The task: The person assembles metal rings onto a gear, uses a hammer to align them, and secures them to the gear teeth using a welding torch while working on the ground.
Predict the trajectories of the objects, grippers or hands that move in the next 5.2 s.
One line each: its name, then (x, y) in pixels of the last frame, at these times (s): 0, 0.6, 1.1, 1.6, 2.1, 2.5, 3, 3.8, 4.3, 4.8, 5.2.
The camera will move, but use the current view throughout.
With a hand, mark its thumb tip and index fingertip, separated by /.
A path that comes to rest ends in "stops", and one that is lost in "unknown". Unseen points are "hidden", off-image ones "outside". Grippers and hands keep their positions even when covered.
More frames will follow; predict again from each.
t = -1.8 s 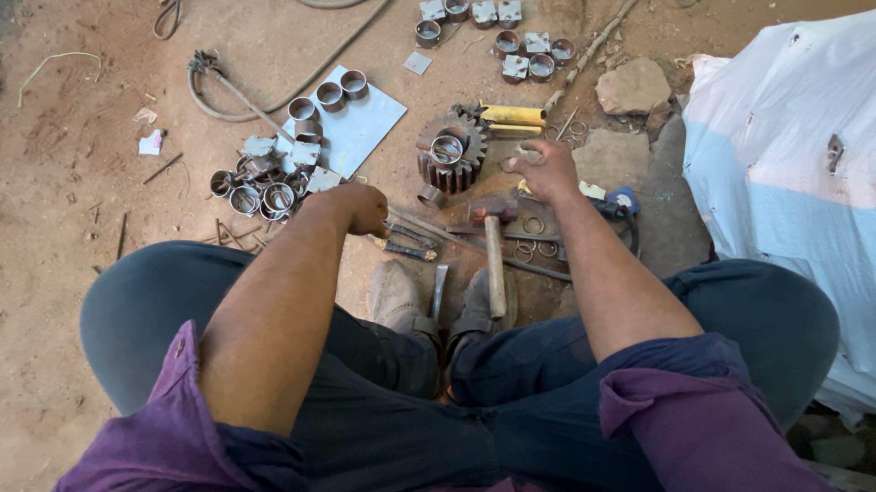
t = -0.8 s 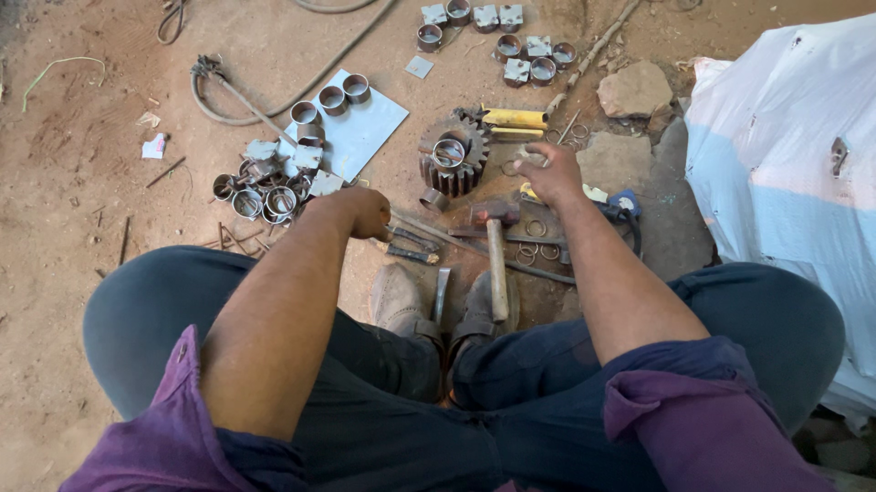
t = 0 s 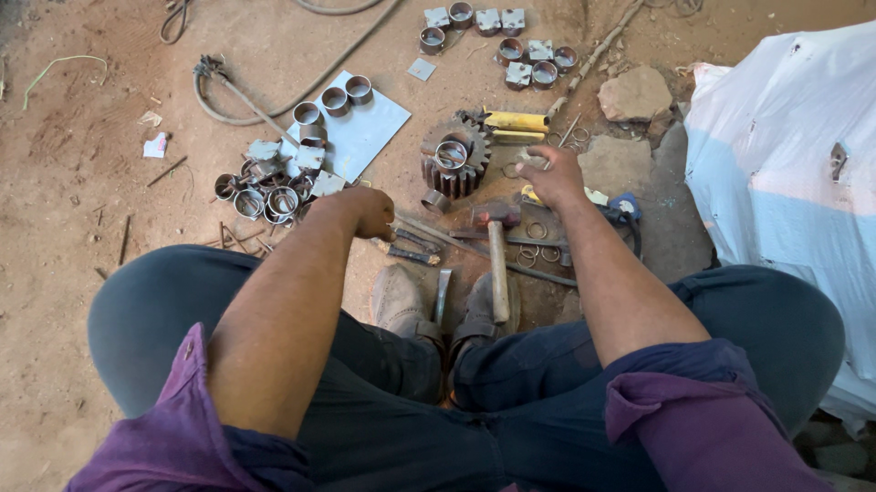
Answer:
left hand: (389, 243)/(387, 220) (389, 242)/(387, 218) (389, 248)/(389, 225) (383, 248)/(377, 235) (375, 261)/(363, 243) (372, 268)/(367, 247) (383, 272)/(380, 253) (375, 265)/(372, 247) (377, 260)/(375, 241) stops
right hand: (517, 170)/(529, 153) (518, 167)/(529, 151) (513, 181)/(525, 166) (500, 182)/(508, 167) (513, 177)/(546, 146) (521, 183)/(562, 150) (509, 204)/(514, 198) (463, 249)/(464, 243) (462, 249)/(464, 242) (461, 252)/(464, 244) (461, 263)/(459, 256)

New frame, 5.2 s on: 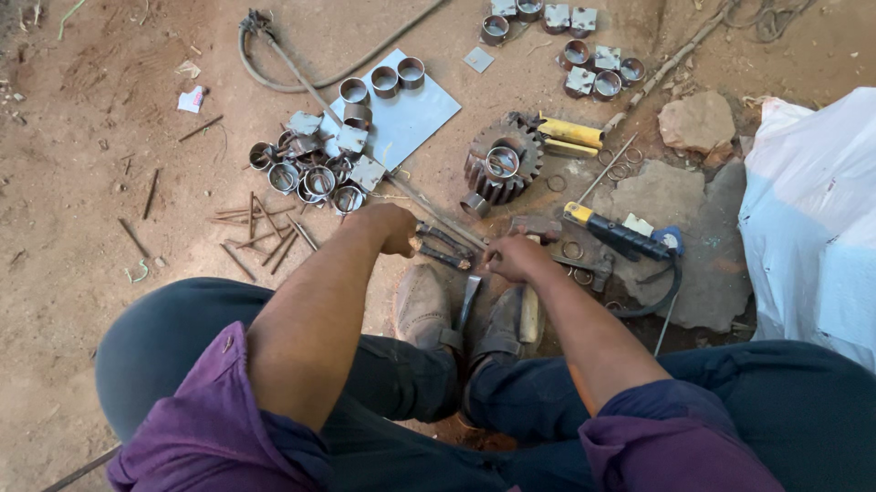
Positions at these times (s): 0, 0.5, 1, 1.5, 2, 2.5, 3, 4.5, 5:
right hand: (488, 269)/(486, 261) (492, 278)/(482, 266) (487, 282)/(483, 265) (485, 274)/(483, 257) (482, 273)/(481, 255) (484, 273)/(481, 254) (481, 271)/(480, 255) (445, 257)/(437, 228) (436, 262)/(436, 238)

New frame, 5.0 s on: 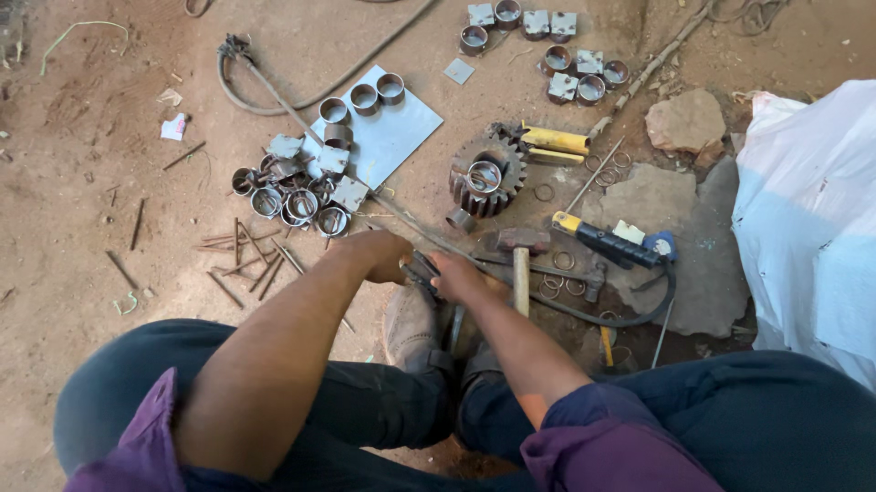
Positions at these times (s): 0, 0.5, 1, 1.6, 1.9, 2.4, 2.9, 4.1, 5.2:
metal pliers with dark handles: (419, 269) (415, 255) (387, 196) (471, 187) stops
yellow and black welding electrode holder with rod: (600, 239) (600, 239) (600, 239) (600, 239) (597, 230) (593, 232) (621, 186) (607, 291) (607, 286)
left hand: (402, 285)/(406, 262) (395, 253)/(367, 242) (411, 227)/(395, 235) (469, 211)/(444, 185) (476, 221)/(438, 192) (477, 221)/(433, 196) (471, 222)/(432, 202) (474, 223)/(430, 202) (462, 219)/(431, 202)
right hand: (432, 282)/(431, 258) (435, 268)/(433, 269) (393, 270)/(395, 257) (590, 206)/(596, 189) (582, 239)/(596, 204) (587, 244)/(592, 227) (616, 205)/(625, 187) (560, 289)/(567, 296) (559, 287)/(569, 292)

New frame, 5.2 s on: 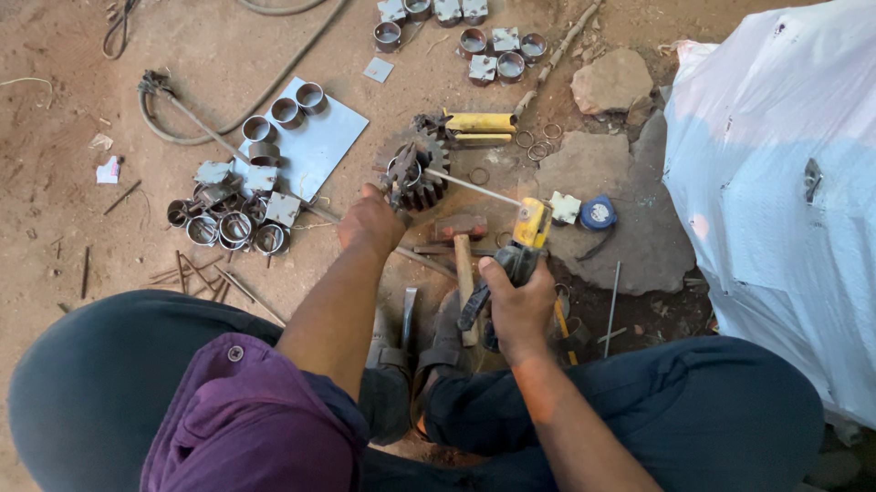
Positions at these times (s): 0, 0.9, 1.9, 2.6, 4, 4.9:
yellow and black welding electrode holder with rod: (521, 251) (519, 253) (515, 248) (513, 246) (508, 245) (502, 242)

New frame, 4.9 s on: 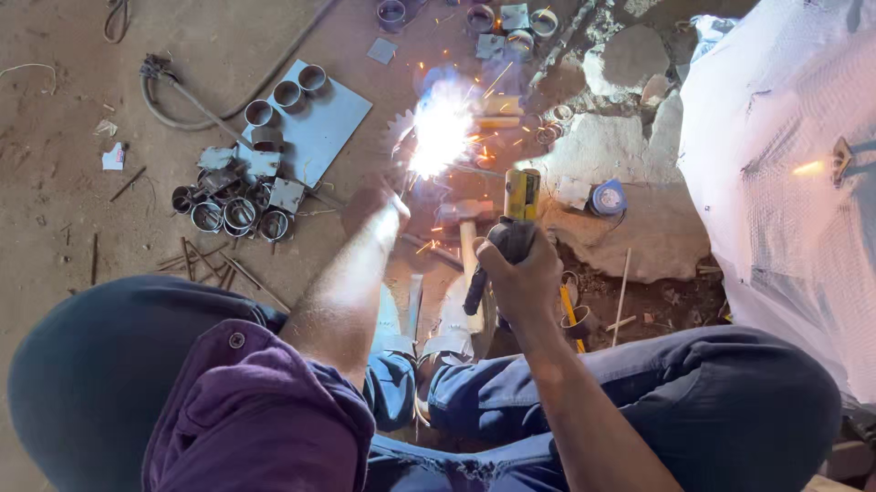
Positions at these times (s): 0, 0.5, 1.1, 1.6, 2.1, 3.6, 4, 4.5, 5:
metal pliers with dark handles: (401, 169) (403, 166) (401, 166) (392, 160) (378, 175) (387, 183) (374, 183) (393, 143) (375, 148)
yellow and black welding electrode holder with rod: (515, 230) (545, 220) (543, 220) (551, 218) (545, 219) (565, 182) (587, 181) stops
left hand: (395, 199)/(374, 181) (409, 193)/(376, 181) (410, 197)/(375, 183) (397, 191)/(371, 179) (379, 203)/(376, 199) (365, 214)/(367, 209) (379, 195)/(388, 194) (382, 178)/(397, 163) (354, 191)/(361, 178)
right hand: (483, 244)/(499, 245) (507, 224)/(523, 230) (503, 227)/(520, 232) (509, 225)/(530, 232) (501, 227)/(525, 231) (524, 184)/(541, 185) (544, 175)/(554, 178) stops

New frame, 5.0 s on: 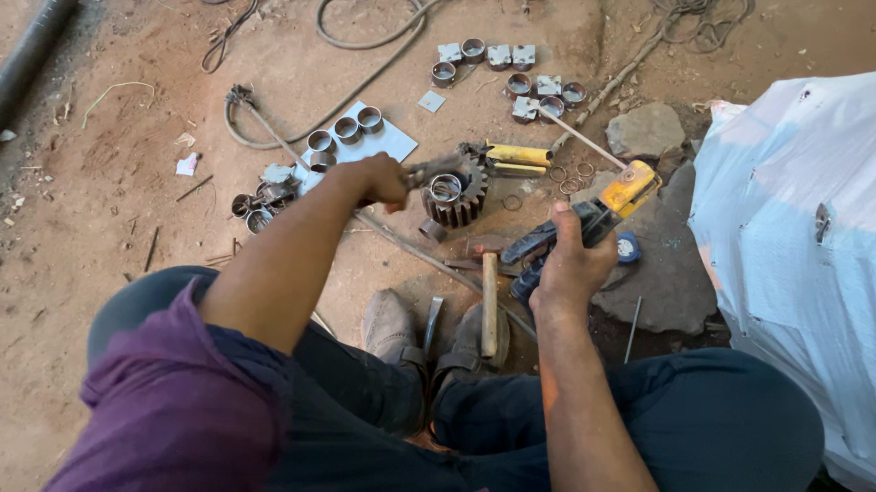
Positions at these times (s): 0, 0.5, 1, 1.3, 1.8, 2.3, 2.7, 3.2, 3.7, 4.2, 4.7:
metal pliers with dark handles: (415, 174) (412, 182) (420, 188) (421, 195) (423, 205) (448, 195) (468, 186) (465, 136) (484, 152) (404, 167) (424, 173)
yellow and black welding electrode holder with rod: (600, 216) (593, 213) (592, 214) (590, 216) (592, 218) (593, 220) (593, 221) (590, 225) (615, 229) (604, 223) (604, 224)
left hand: (391, 208)/(398, 198) (385, 197)/(393, 181) (396, 195)/(400, 183) (407, 203)/(405, 193) (438, 198)/(428, 203) (468, 208)/(456, 216) (454, 183)/(458, 187) (463, 150)/(470, 155) (471, 184)/(479, 183) (388, 180)/(394, 169) (399, 191)/(411, 177)
right hand: (562, 205)/(572, 212) (557, 206)/(566, 213) (557, 207)/(565, 215) (556, 210)/(564, 217) (556, 211)/(565, 217) (559, 213)/(568, 221) (558, 213)/(568, 220) (577, 221)/(572, 216) (611, 226)/(599, 215) (595, 220)/(588, 211) (591, 222)/(587, 212)

